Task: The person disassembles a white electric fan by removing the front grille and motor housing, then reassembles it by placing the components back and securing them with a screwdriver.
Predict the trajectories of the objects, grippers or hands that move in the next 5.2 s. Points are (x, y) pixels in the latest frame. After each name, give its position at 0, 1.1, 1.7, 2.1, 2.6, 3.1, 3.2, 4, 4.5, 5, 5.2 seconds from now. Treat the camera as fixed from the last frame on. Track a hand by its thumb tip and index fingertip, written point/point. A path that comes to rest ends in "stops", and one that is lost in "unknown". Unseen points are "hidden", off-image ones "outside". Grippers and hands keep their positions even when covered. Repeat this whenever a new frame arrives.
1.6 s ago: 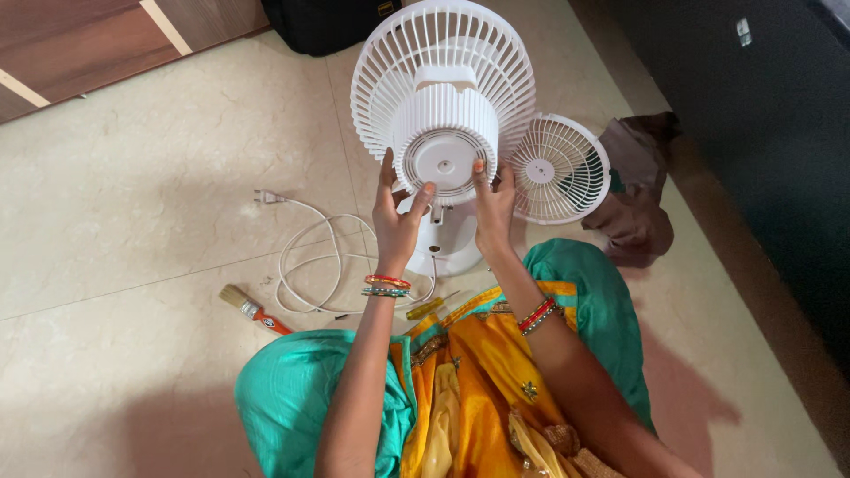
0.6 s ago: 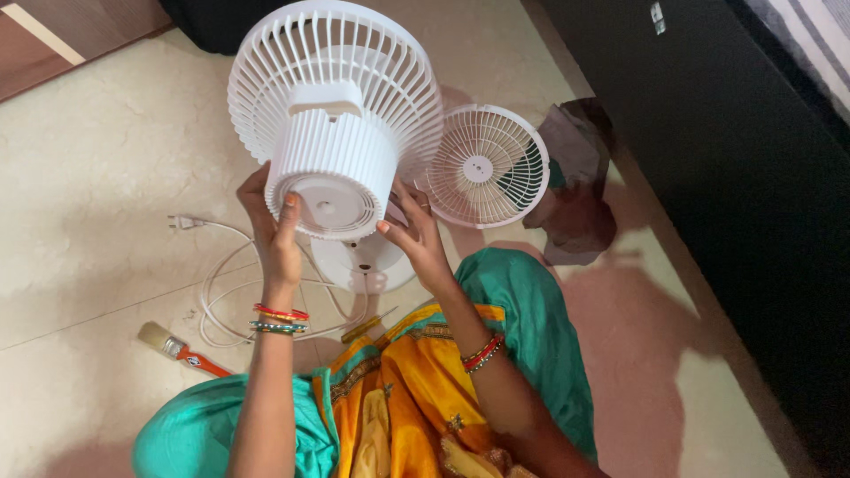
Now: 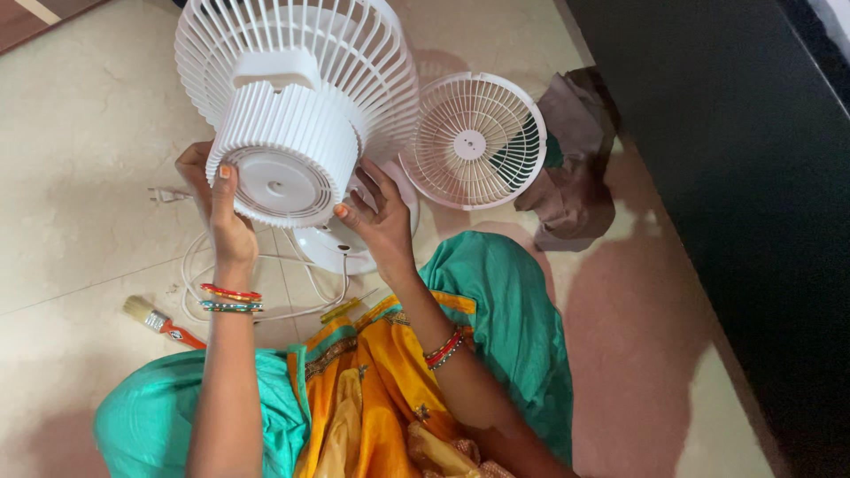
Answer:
white ribbed motor housing cover: (283, 155) (286, 157) (288, 161) (286, 167) (295, 170) (302, 165) (303, 165) (273, 173) (276, 168) (207, 180) (187, 189)
white electric fan body: (303, 96) (307, 99) (309, 99) (306, 103) (310, 105) (298, 105) (296, 106) (286, 107) (311, 101) (315, 122) (315, 123)
left hand: (223, 170)/(212, 152) (235, 182)/(219, 158) (237, 191)/(223, 166) (233, 196)/(215, 164) (241, 199)/(225, 165) (255, 192)/(234, 161) (255, 192)/(236, 161) (359, 202)/(218, 167) (343, 217)/(201, 154) (219, 220)/(94, 161) (213, 242)/(71, 178)
right hand: (336, 211)/(364, 164) (367, 200)/(356, 167) (348, 194)/(350, 180) (326, 201)/(340, 188) (355, 195)/(359, 184) (378, 200)/(365, 177) (375, 201)/(363, 175) (392, 188)/(379, 174) (369, 209)/(353, 194) (343, 199)/(351, 188) (349, 198)/(368, 181)

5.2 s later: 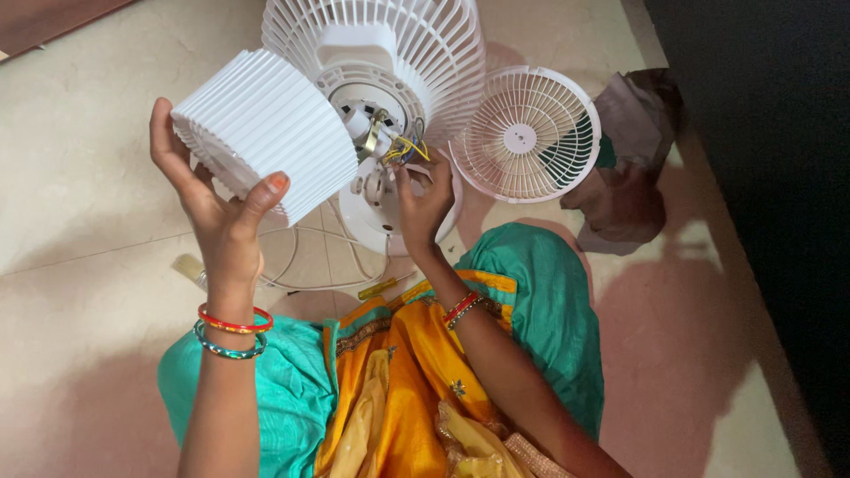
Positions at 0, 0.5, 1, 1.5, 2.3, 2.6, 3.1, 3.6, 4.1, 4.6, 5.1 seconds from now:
white ribbed motor housing cover: (263, 137) (255, 147) (285, 156) (361, 138) (339, 144) (340, 141) (340, 145) (341, 145) (353, 134) (359, 143) (356, 130)
left hand: (283, 187)/(167, 119) (275, 190)/(165, 134) (337, 215)/(217, 136) (353, 207)/(404, 150) (338, 214)/(363, 161) (340, 211)/(376, 169) (337, 213)/(376, 171) (339, 213)/(375, 172) (337, 199)/(411, 159) (352, 204)/(419, 170) (361, 185)/(428, 153)
right hand: (398, 168)/(417, 153) (391, 171)/(396, 169) (380, 185)/(380, 174) (419, 178)/(401, 166) (422, 142)/(412, 143) (422, 136)/(428, 138) (419, 143)/(423, 134) (416, 140)/(420, 128) (432, 152)/(420, 127) (427, 143)/(430, 134) (437, 150)/(429, 131)

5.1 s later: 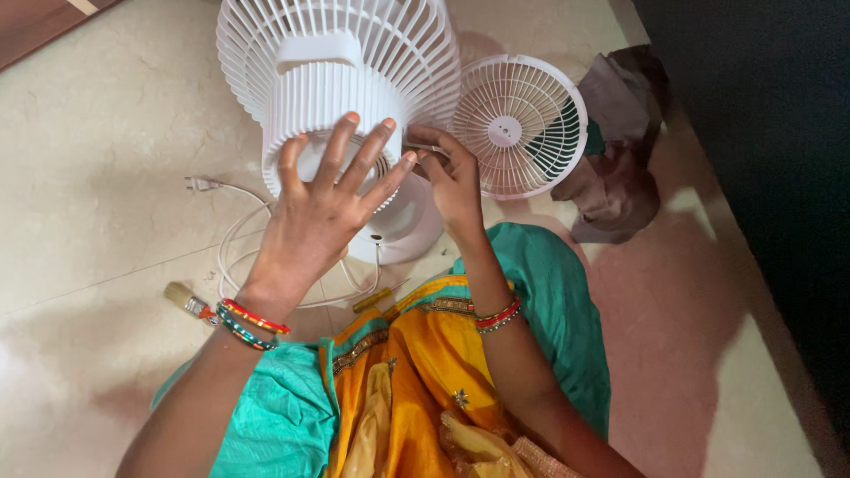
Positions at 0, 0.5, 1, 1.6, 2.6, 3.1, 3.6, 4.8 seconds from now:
white ribbed motor housing cover: (332, 137) (342, 126) (339, 132) (346, 133) (340, 137) (343, 137) (336, 145) (346, 150)
white electric fan body: (341, 88) (351, 81) (345, 84) (348, 81) (348, 86) (353, 82) (347, 89) (346, 106)
left hand: (342, 193)/(408, 157) (340, 197)/(414, 183) (330, 199)/(398, 170) (378, 214)/(400, 154) (349, 197)/(402, 157) (392, 196)/(355, 117) (368, 199)/(350, 147) (386, 213)/(290, 149)
right hand: (420, 151)/(410, 132) (410, 162)/(416, 124) (416, 148)/(427, 114) (409, 180)/(399, 157) (404, 169)/(406, 143) (399, 168)/(409, 136) (392, 185)/(418, 133) (371, 162)/(337, 90)

